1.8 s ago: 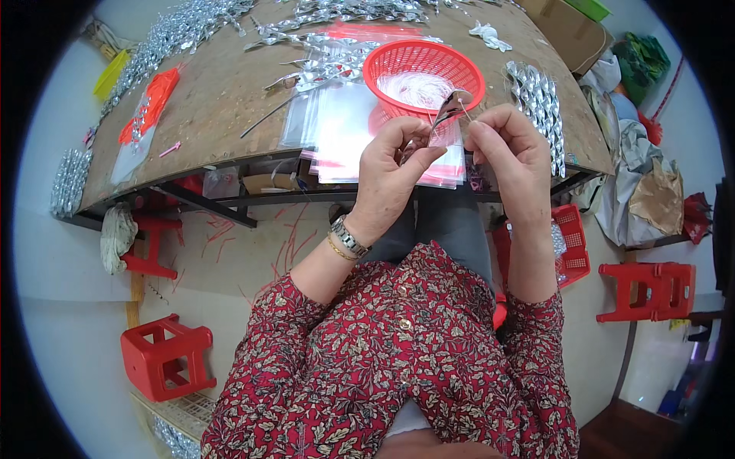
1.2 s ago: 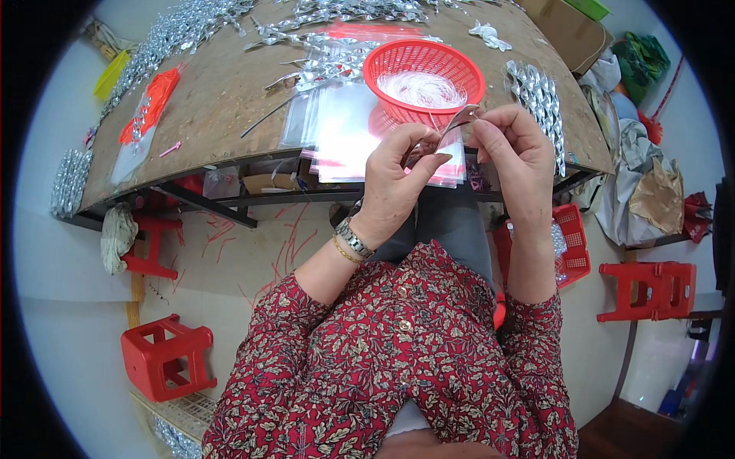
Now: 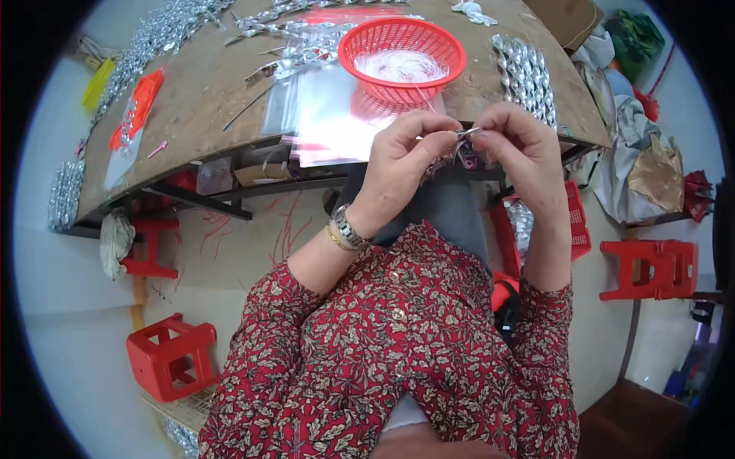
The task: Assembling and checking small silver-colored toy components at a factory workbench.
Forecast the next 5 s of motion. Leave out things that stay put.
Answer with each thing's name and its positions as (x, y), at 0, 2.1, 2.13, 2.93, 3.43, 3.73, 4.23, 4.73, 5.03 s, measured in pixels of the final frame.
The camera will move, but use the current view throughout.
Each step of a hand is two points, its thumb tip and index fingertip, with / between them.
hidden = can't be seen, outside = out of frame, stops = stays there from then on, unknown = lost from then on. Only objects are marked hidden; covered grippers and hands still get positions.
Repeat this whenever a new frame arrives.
twisted silver strip: (441, 161) (427, 168) (427, 167) (410, 153) (407, 152) (401, 152) (403, 153) (405, 157) (405, 176)
thin white string: (466, 133) (442, 135) (442, 132) (442, 124) (439, 120) (437, 120) (437, 116) (435, 109) (443, 88)
left hand: (448, 137)/(454, 129) (413, 124)/(420, 123) (408, 119)/(415, 118) (336, 68)/(348, 64) (341, 56)/(354, 51) (347, 46)/(363, 45) (375, 44)/(391, 46) (413, 62)/(426, 67) (427, 78)/(438, 72)
right hand: (481, 136)/(481, 134) (461, 151)/(461, 142) (463, 150)/(461, 138) (523, 138)/(514, 124) (527, 123)/(519, 105) (532, 116)/(522, 93) (518, 86)/(508, 83) (457, 93)/(452, 87) (455, 95)/(449, 78)

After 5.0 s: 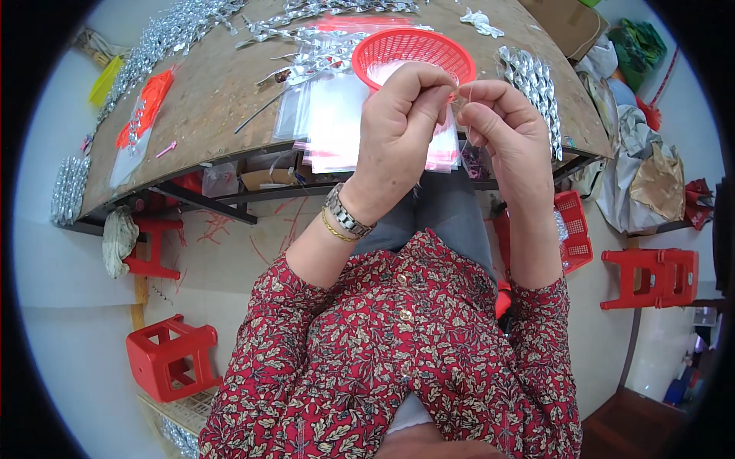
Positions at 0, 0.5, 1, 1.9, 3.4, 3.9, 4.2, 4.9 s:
thin white string: (456, 101) (455, 111) (465, 115) (458, 108) (462, 112) (464, 93) (472, 95) (479, 103)
left hand: (442, 91)/(452, 86) (447, 105)/(452, 84) (450, 120)/(453, 107) (445, 112)/(452, 112) (447, 114)/(454, 112) (449, 104)/(459, 101) (457, 108)/(465, 101) (468, 111)/(471, 106)
right hand: (467, 108)/(461, 91) (465, 113)/(458, 103) (475, 108)/(469, 104) (461, 121)/(458, 99) (453, 129)/(454, 98) (487, 104)/(467, 82) (502, 87)/(476, 73) (496, 95)/(493, 94)

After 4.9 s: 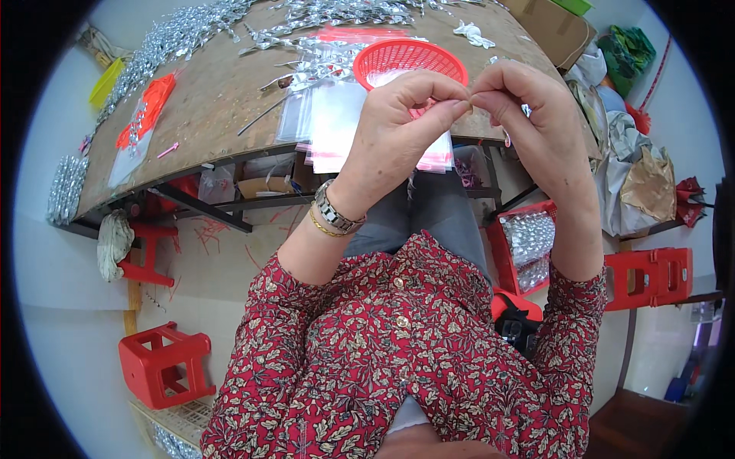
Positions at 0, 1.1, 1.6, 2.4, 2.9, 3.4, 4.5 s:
thin white string: (471, 101) (475, 90) (475, 95) (457, 94) (460, 106) (450, 107) (456, 120)
left hand: (461, 108)/(464, 104) (458, 99)/(463, 103) (460, 102)/(461, 101) (448, 100)/(453, 102) (447, 111)/(454, 117) (451, 115)/(458, 118) (447, 119)/(457, 128)
right hand: (486, 93)/(483, 93) (511, 68)/(494, 64) (489, 96)/(488, 97) (493, 98)/(486, 101) (471, 123)/(474, 118) (467, 137)/(468, 131) (472, 125)/(471, 125)

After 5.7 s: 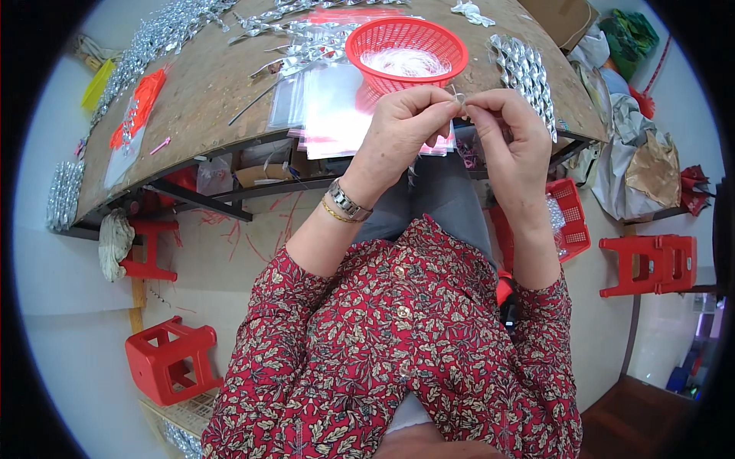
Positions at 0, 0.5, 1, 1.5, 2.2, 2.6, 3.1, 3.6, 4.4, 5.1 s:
twisted silver strip: (411, 174) (413, 180) (421, 179) (425, 177) (423, 173) (424, 176) (423, 176) (430, 179) (424, 182) (422, 184)
thin white string: (459, 99) (458, 100) (461, 105) (462, 104) (462, 113) (460, 106) (481, 113) (503, 113) (515, 100) (507, 104)
left hand: (451, 105)/(460, 113) (451, 107)/(461, 116) (453, 111)/(463, 120) (454, 112)/(461, 120) (455, 110)/(463, 113) (456, 115)/(463, 118) (451, 120)/(457, 130) (467, 128)/(472, 139) (468, 123)/(474, 128) (475, 120)/(483, 129)
right hand: (480, 109)/(476, 104) (475, 112)/(473, 105) (477, 112)/(476, 106) (474, 111)/(474, 108) (491, 101)/(470, 101) (475, 107)/(467, 104) (532, 95)/(522, 97) (562, 78)/(552, 83) (584, 56)/(577, 60) (552, 50)/(547, 56)

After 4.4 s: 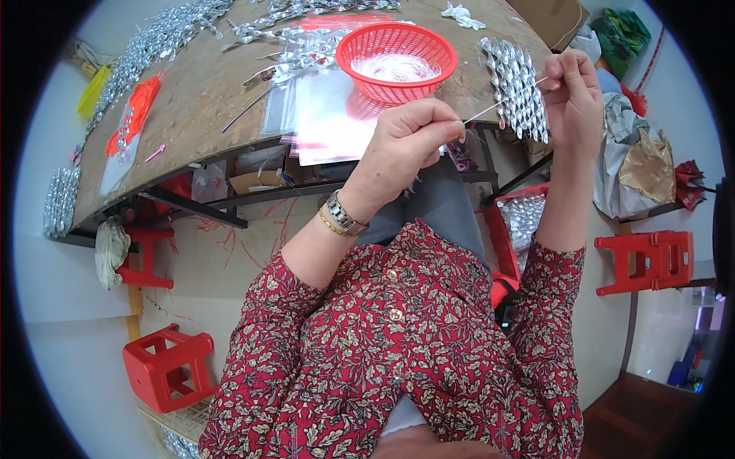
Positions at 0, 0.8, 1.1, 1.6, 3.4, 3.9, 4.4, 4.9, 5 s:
twisted silver strip: (412, 186) (410, 188) (404, 179) (407, 181) (453, 139) (541, 99) (532, 94) (529, 88) (527, 89)
thin white string: (501, 102) (493, 106) (474, 107) (461, 113) (463, 42) hidden hidden hidden hidden
left hand: (454, 127)/(460, 132) (461, 123)/(470, 132) (441, 112)/(448, 117) (448, 110)/(455, 119) (448, 21)/(461, 15) (401, 96)/(415, 93) (313, 79)/(317, 75) (293, 76)/(288, 70) (290, 74)/(288, 69)
right hand: (570, 55)/(563, 59) (537, 50)/(532, 57) (515, 68)/(511, 79) (474, 110)/(475, 105) (456, 149)/(459, 152) (543, 82)/(543, 87) (531, 80)/(536, 83) (529, 78)/(532, 81) (525, 81)/(527, 83)

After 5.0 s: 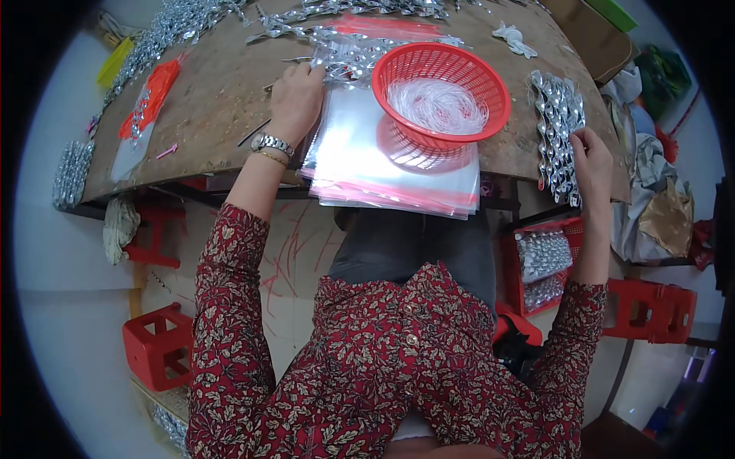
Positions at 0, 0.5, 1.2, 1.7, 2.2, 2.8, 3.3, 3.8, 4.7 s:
twisted silver strip: hidden (341, 76) (405, 103) (397, 155) (382, 207) (379, 176) (378, 178) (380, 178) (381, 171)
left hand: (319, 85)/(317, 79) (312, 80)/(313, 78) (293, 115)/(294, 105) (369, 164)/(349, 116) (373, 140)/(396, 133) (378, 131)/(398, 140) stops
right hand: (574, 135)/(576, 136) (562, 148)/(564, 148) (542, 172)/(546, 149) (457, 218)/(462, 199) (461, 162)/(461, 151) (426, 86)/(433, 81) (425, 87)/(429, 83) (429, 78)/(435, 80) (424, 85)/(429, 85)

